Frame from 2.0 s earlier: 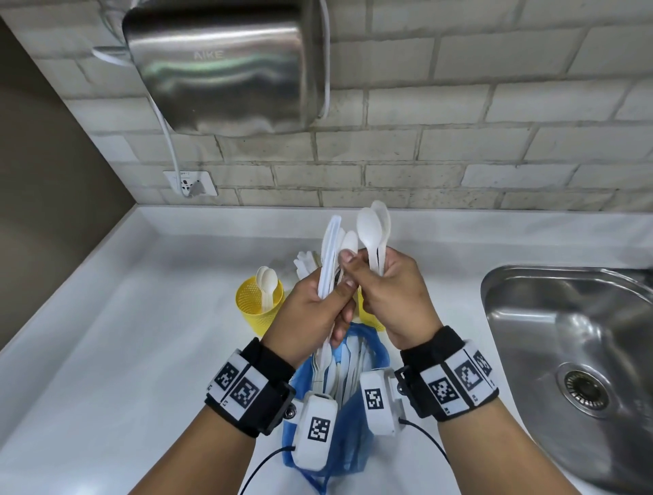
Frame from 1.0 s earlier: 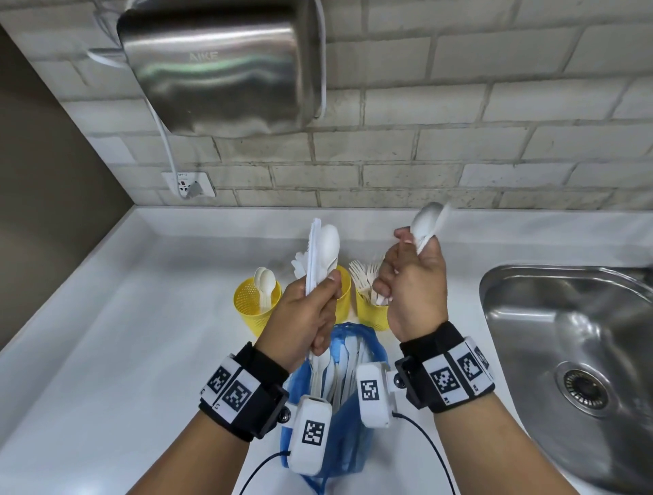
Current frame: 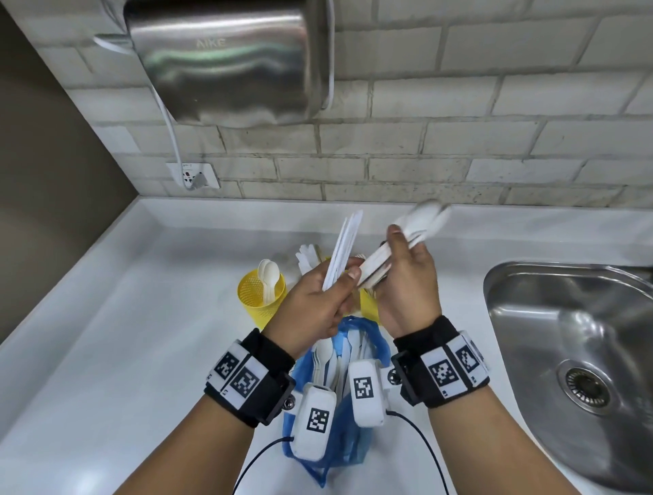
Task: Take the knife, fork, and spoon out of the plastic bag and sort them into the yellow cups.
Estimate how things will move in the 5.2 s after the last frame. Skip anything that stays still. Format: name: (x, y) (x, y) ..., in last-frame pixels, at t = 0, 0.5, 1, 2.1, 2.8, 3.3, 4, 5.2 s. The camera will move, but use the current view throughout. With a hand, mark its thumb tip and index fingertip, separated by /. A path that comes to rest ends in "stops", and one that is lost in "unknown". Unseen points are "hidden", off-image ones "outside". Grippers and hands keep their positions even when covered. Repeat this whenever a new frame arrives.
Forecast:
bunch of white plastic spoons: (403, 240) (377, 280) (360, 263) (257, 247) hidden hidden hidden hidden
bunch of white plastic knives: (341, 255) (305, 229) (249, 234) (237, 273) (237, 266) (246, 247) (286, 248) (327, 245)
left hand: (354, 269)/(365, 268) (326, 231)/(341, 245) (289, 240)/(272, 273) (241, 290)/(251, 298) (243, 280)/(245, 294) (245, 275)/(250, 272) (268, 256)/(275, 265) (292, 255)/(298, 261)
right hand: (390, 229)/(386, 236) (349, 268)/(336, 283) (338, 258)/(336, 282) (241, 255)/(242, 259) (241, 265)/(244, 249) (214, 255)/(238, 256) (280, 235)/(273, 258) (309, 238)/(310, 242)

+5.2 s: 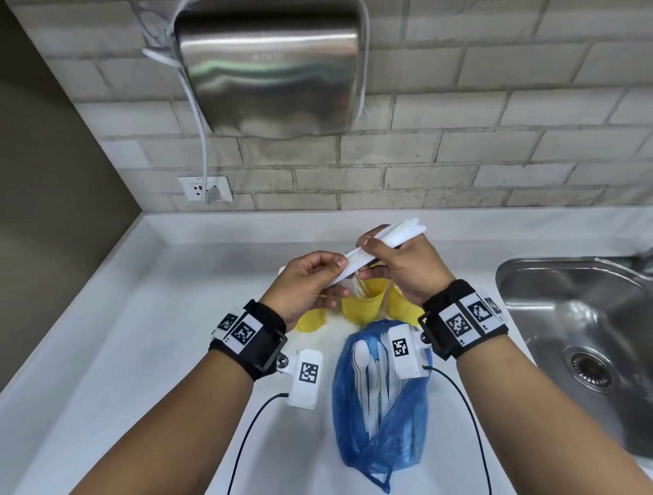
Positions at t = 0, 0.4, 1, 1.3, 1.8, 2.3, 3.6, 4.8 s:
blue plastic bag: (382, 413) (382, 413) (382, 413) (382, 413) (382, 418) (389, 419) (407, 424) (399, 400)
bunch of white plastic knives: (377, 248) (409, 250) (380, 264) hidden hidden hidden hidden hidden
bundle of mixed white plastic cutlery: (373, 380) (373, 380) (373, 380) (373, 380) (373, 380) (373, 380) (455, 401) (442, 377)
left hand: (344, 260)/(347, 266) (362, 302)/(367, 297) (358, 306)/(355, 312) (355, 304)/(355, 307) (373, 388)/(364, 392) (387, 397)/(359, 393) (404, 393)/(399, 381) (403, 385)/(387, 373)
right hand: (361, 242)/(360, 246) (398, 244)/(401, 248) (367, 265)/(377, 272) (356, 273)/(370, 259) (381, 358)/(383, 368) (406, 388)/(423, 402) (410, 383)/(400, 381) (428, 376)/(424, 368)

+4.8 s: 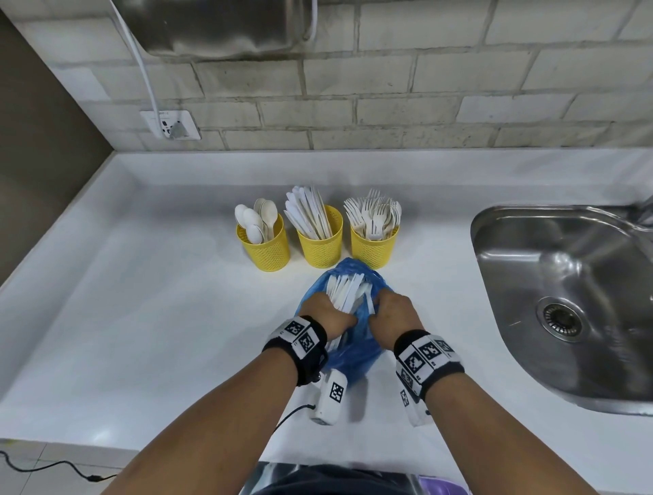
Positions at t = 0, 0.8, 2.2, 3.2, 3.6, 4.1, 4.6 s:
blue plastic bag: (355, 337) (354, 328) (364, 334) (361, 317) (361, 309) (366, 341) (366, 341)
bundle of mixed white plastic cutlery: (345, 304) (355, 295) (360, 309) (325, 271) (301, 234) (294, 174) (327, 187)
left hand: (353, 322)/(341, 312) (351, 321)/(341, 308) (370, 331)/(367, 323) (343, 288)/(333, 266) (323, 258)/(318, 245) (329, 209)/(315, 198) (362, 223)/(343, 193)
right hand: (378, 315)/(377, 308) (357, 304)/(364, 299) (387, 306)/(373, 295) (408, 301)/(404, 298) (419, 291)/(409, 277) (379, 245)/(373, 245) (339, 221)/(314, 210)

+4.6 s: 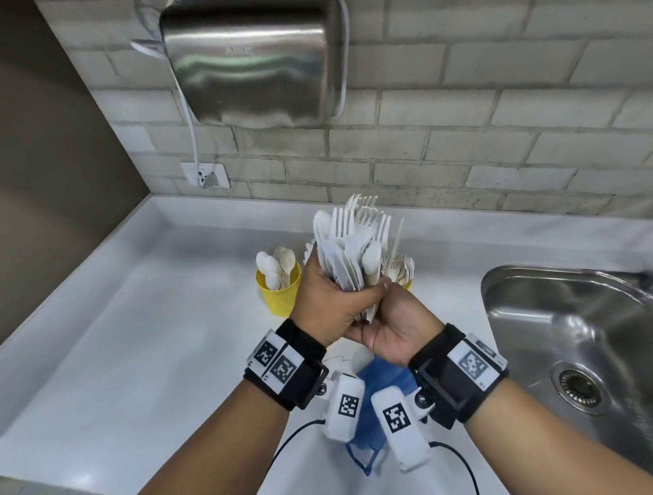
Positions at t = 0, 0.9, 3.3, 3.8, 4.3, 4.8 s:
bundle of mixed white plastic cutlery: (353, 255) (352, 265) (345, 279) (302, 268) (261, 258) (239, 259)
left hand: (379, 282)/(362, 253) (381, 282)/(370, 259) (334, 288)/(343, 260) unknown

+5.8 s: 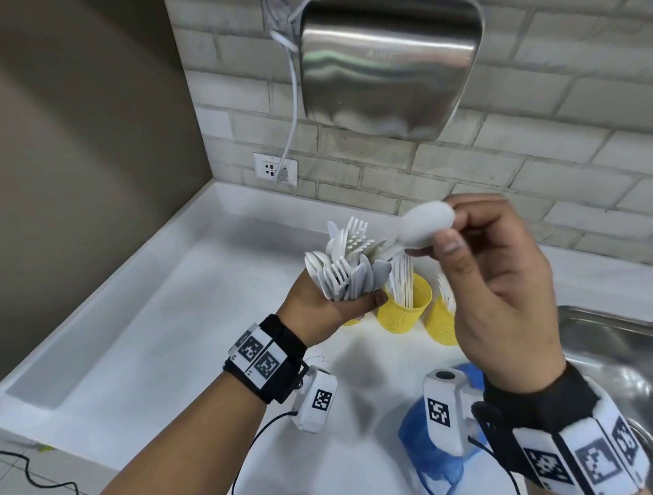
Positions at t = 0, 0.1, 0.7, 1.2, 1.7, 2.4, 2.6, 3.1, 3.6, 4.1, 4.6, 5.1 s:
bundle of mixed white plastic cutlery: (347, 265) (346, 266) (339, 260) (362, 254) (359, 253) (358, 256) (358, 256) (358, 262) (366, 262) stops
few white plastic spoons: (416, 230) (456, 211) (490, 227) (492, 265) (458, 221) (431, 210) (425, 213) (423, 207) (442, 201) (447, 207) (457, 198) (447, 186)
left hand: (382, 294)/(376, 290) (383, 298)/(376, 297) (378, 290)/(377, 276) (377, 277)/(372, 269) (363, 272)/(355, 257) (344, 279)/(341, 260) (345, 279)/(341, 260) (366, 279)/(355, 264) (361, 290)/(355, 279) (365, 289)/(363, 280) stops
right hand: (443, 231)/(445, 229) (501, 203)/(502, 200) (492, 224)/(485, 197) (457, 231)/(429, 242) (439, 222)/(423, 220) (389, 220)/(398, 227) (387, 222)/(396, 225) (377, 227)/(397, 223) (413, 190)/(416, 208) (395, 213)/(402, 200) (407, 194)/(415, 203) (408, 165)/(399, 223)

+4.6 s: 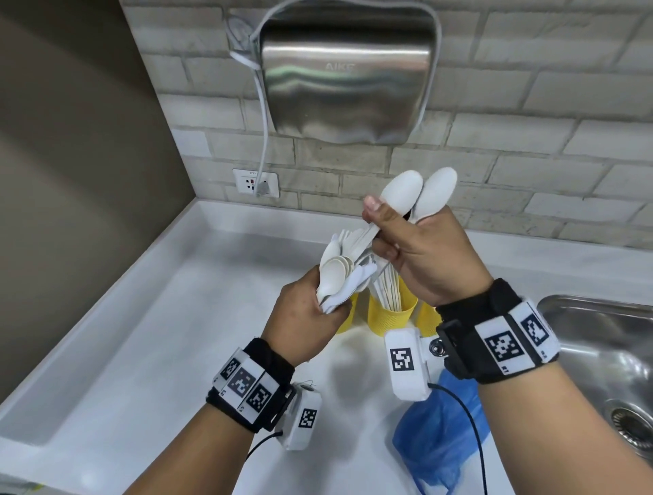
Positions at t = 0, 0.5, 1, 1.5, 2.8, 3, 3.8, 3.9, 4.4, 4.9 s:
bundle of mixed white plastic cutlery: (345, 270) (344, 269) (344, 272) (341, 282) (345, 272) (350, 276) (342, 278) (341, 277) (324, 280) (330, 275)
few white plastic spoons: (416, 202) (405, 192) (486, 149) (356, 224) (379, 201) (402, 196) (443, 233) (445, 234) (457, 207) (443, 220)
left hand: (346, 297)/(342, 288) (346, 295)/(341, 285) (333, 299)/(327, 284) (328, 295)/(322, 266) (321, 297)/(315, 264) (326, 298)/(323, 265) (321, 300)/(321, 273) (323, 300)/(321, 272) (344, 283)/(351, 280) (354, 277)/(367, 278)
right hand: (368, 202)/(377, 211) (364, 174)/(363, 231) (441, 130)/(452, 181) (329, 249)/(364, 262) (370, 211)/(387, 232) (381, 201)/(383, 215) (438, 210)/(429, 215) (438, 214)/(430, 218) (425, 177)/(423, 214) (386, 207)/(403, 251)

